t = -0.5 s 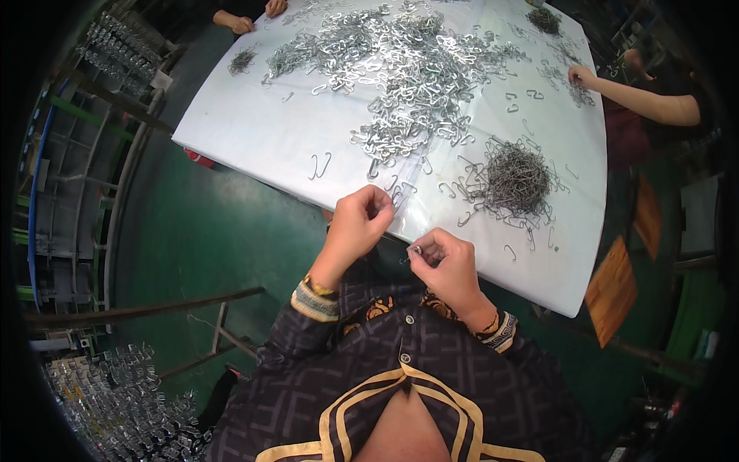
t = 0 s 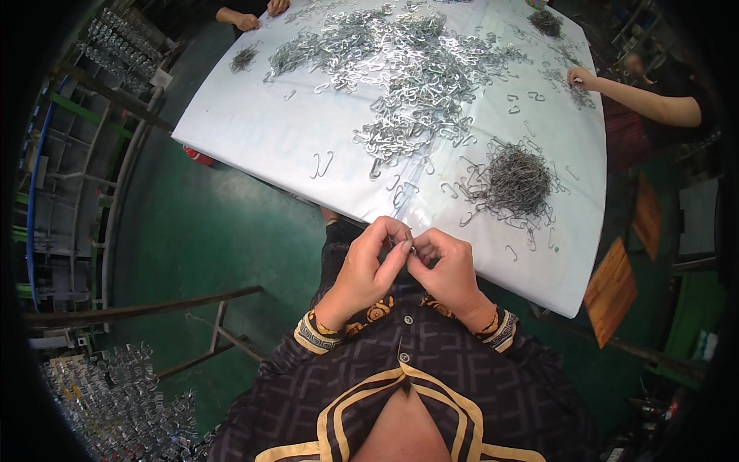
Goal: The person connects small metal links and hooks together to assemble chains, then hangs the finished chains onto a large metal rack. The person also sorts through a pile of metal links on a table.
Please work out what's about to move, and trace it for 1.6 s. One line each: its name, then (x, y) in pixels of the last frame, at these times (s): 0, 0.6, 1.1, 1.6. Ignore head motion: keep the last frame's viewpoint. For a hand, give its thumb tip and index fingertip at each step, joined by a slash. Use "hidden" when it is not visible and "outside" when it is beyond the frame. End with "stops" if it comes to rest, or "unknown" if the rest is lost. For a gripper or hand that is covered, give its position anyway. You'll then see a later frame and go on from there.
small dark metal hook: (448, 189) (444, 195) (417, 235) (416, 241)
right hand: (406, 253)/(413, 249) (450, 196)/(454, 190) (427, 236)/(419, 220) (420, 241)/(409, 227)

